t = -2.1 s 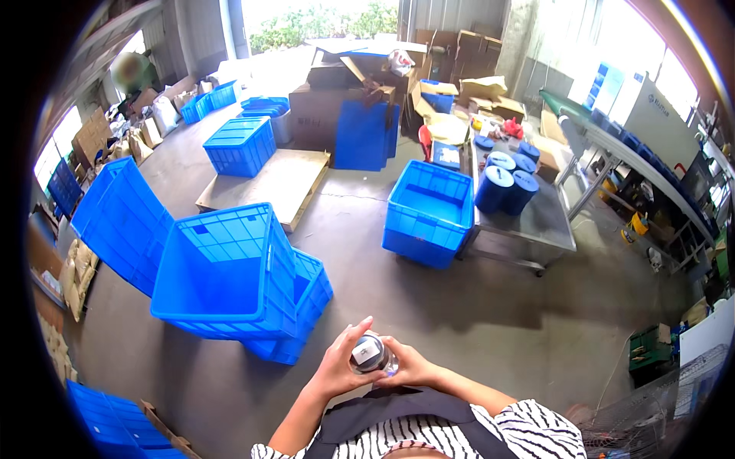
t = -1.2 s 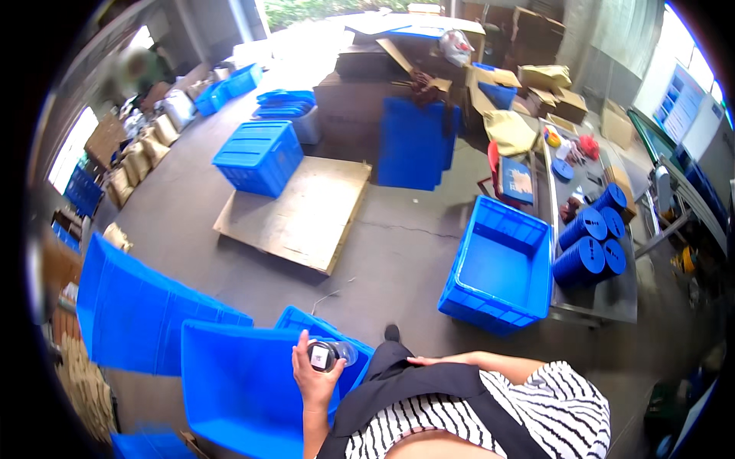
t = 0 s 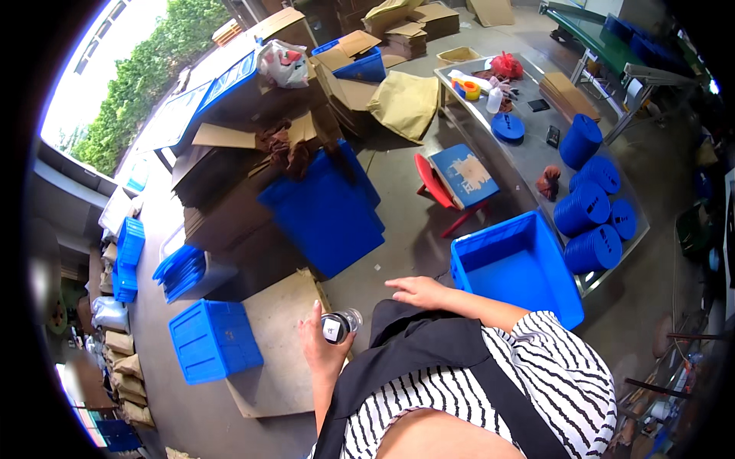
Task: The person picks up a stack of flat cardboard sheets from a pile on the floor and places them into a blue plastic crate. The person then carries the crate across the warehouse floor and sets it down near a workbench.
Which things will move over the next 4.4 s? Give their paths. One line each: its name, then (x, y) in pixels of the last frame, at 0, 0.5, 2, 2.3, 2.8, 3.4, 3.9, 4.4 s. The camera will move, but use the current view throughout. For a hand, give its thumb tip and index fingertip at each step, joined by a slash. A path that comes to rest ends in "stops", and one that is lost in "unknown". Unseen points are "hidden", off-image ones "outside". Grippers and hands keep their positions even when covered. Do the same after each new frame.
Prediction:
clear bottle with black cap: (340, 326) (316, 197) (390, 38) (412, 34) (470, 58) (480, 64) stops
left hand: (349, 334)/(315, 303) (322, 208)/(309, 169) (391, 40)/(396, 23) (410, 33)/(416, 21) (384, 64)/(383, 64) (401, 60)/(399, 62) (377, 103)/(372, 106) (380, 108)/(381, 111)
right hand: (396, 298)/(387, 283) (454, 226)/(460, 225) (391, 46)/(393, 29) (408, 41)/(415, 28) (464, 58)/(475, 53) (475, 62)/(490, 58) (426, 96)/(428, 95) (424, 104)/(427, 103)

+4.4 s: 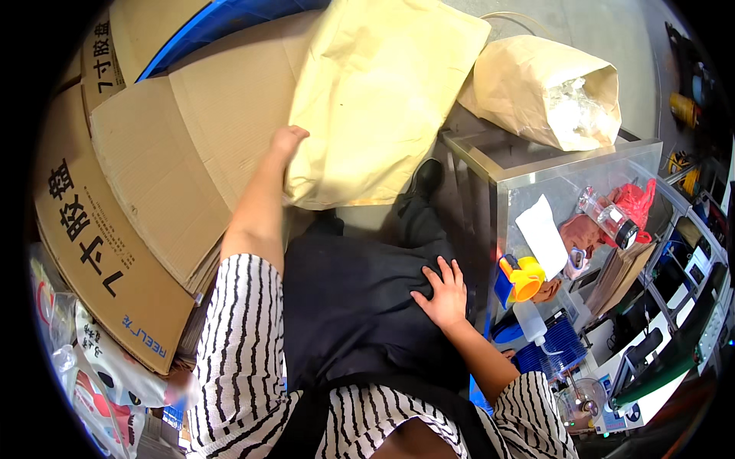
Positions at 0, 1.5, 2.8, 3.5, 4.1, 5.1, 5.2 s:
large yellow paper sack: (377, 101) (393, 72) (406, 103) (323, 230) (401, 242) (357, 245) (359, 245)
left hand: (306, 133)/(310, 136) (220, 395)/(208, 385) (293, 438)/(222, 367) (138, 315)/(77, 266) (219, 384)/(214, 343) (116, 286)/(102, 270) (101, 323)/(79, 309)
right hand: (416, 294)/(427, 270) outside (596, 378)/(724, 281) (390, 427)/(448, 368) (554, 315)/(526, 285) (585, 415)/(499, 433) (585, 415)/(499, 433)

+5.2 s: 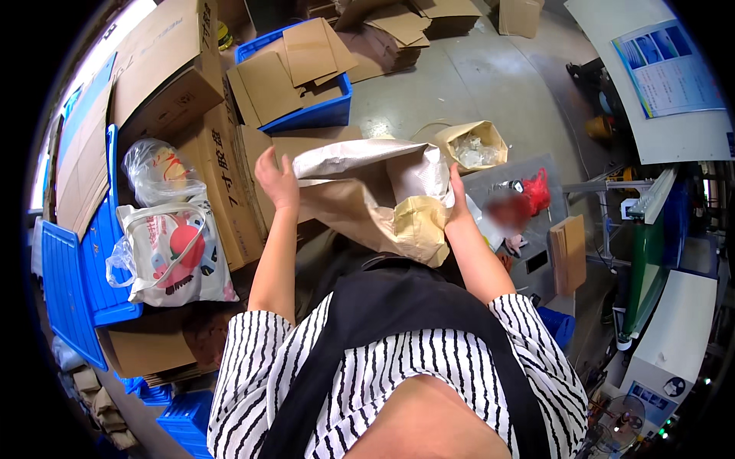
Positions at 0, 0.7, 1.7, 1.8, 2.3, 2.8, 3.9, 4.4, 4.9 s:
large yellow paper sack: (377, 197) (379, 169) (382, 164) (376, 172) (366, 202) (374, 211) (347, 181) (352, 165) (376, 173)
left hand: (291, 158)/(280, 151) (400, 231)/(397, 198) (377, 229)/(392, 221) (370, 236)/(385, 227) (305, 254)/(316, 247) (317, 242)/(311, 219) (317, 198)/(325, 196) (294, 194)/(305, 186) (308, 204)/(322, 196)
right hand: (452, 162)/(422, 161) (462, 155)/(441, 141) (397, 116)/(370, 97) (399, 112)/(368, 98) (423, 137)/(405, 143) (424, 154)/(413, 156) (365, 189)/(345, 160) (412, 197)/(407, 196) (443, 190)/(439, 185)

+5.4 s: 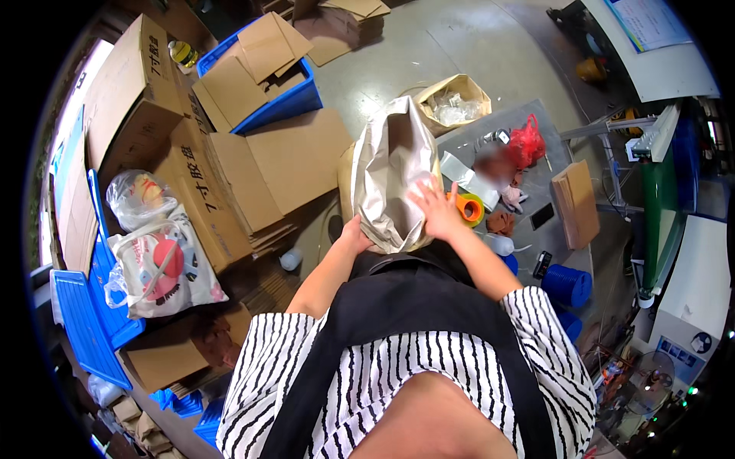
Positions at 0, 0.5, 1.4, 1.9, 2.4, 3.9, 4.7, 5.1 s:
large yellow paper sack: (390, 178) (412, 171) (397, 188) (328, 178) stops
stack of flat cardboard sheets: (281, 170) (281, 170) (281, 170) (281, 170) (281, 170) (260, 168) (247, 185) (251, 183)
left hand: (359, 214)/(377, 211) (398, 222)/(387, 222) (297, 264)/(298, 260) (276, 272)/(278, 273) (287, 217)/(287, 219) (295, 193)/(291, 194) (272, 219)/(261, 240) (281, 220)/(262, 234)
right hand: (433, 221)/(411, 194) (460, 202)/(460, 201) (396, 189)/(396, 175) (405, 201)/(408, 194) (397, 122)/(401, 120) (309, 135)/(308, 127) (228, 178)/(218, 157) (235, 167)/(227, 162)

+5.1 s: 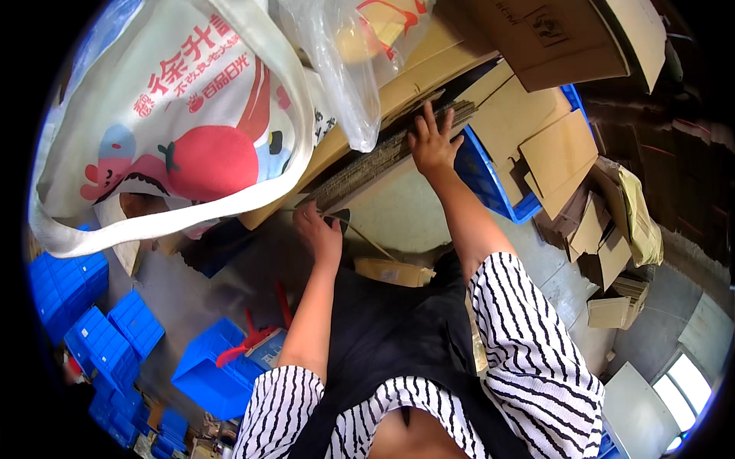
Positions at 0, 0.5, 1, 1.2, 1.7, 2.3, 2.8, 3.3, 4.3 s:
stack of flat cardboard sheets: (385, 161) (378, 152) (403, 174) (414, 196) (422, 228) (455, 268) (470, 274) (468, 273) (529, 323)
single large cardboard sheet: hidden hidden hidden hidden (376, 151) (357, 155) (363, 155) (386, 172) (537, 310)
left hand: (336, 221)/(311, 199) (319, 220)/(309, 189) (339, 229)/(330, 193) (352, 255)/(348, 224) (366, 281)/(375, 253) (298, 181)/(292, 182) (310, 212)/(304, 207) (357, 241)/(350, 223) (509, 314)/(529, 316)
right hand: (411, 137)/(419, 119) (386, 136)/(389, 118) (418, 156)/(427, 143) (435, 173)/(474, 172) (464, 227)/(502, 242) (500, 289)/(521, 310) (511, 303)/(524, 329) (506, 302)/(519, 329) (543, 348)/(537, 366)

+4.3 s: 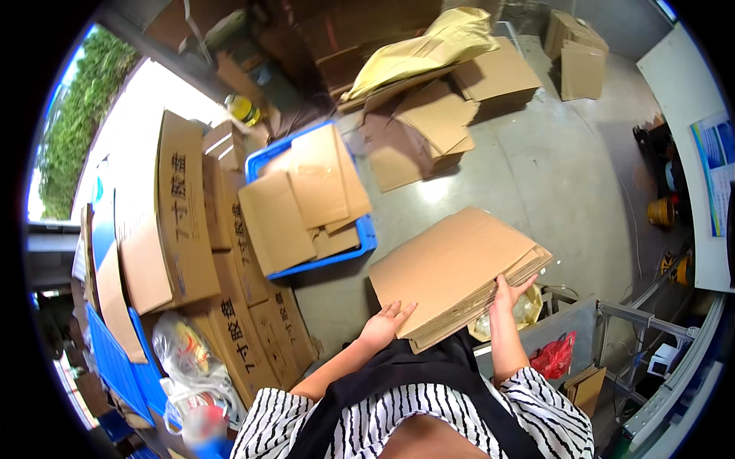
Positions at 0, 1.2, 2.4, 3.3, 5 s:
stack of flat cardboard sheets: (459, 279) (576, 63) (494, 70) (494, 70) hidden
single large cardboard sheet: (448, 266) (568, 56) (493, 70) (493, 70) hidden
small folded cardboard piece: (318, 174) (318, 174) (318, 174) (318, 174) (318, 210)
left hand: (395, 324)/(415, 302) (555, 91)/(569, 72) (548, 129)/(533, 125) (534, 279)/(530, 279) (313, 277)/(293, 278)
right hand: (501, 272)/(536, 274) (611, 68)/(634, 77) (575, 72)/(575, 82) (497, 113)/(489, 112) (345, 215)/(343, 213)

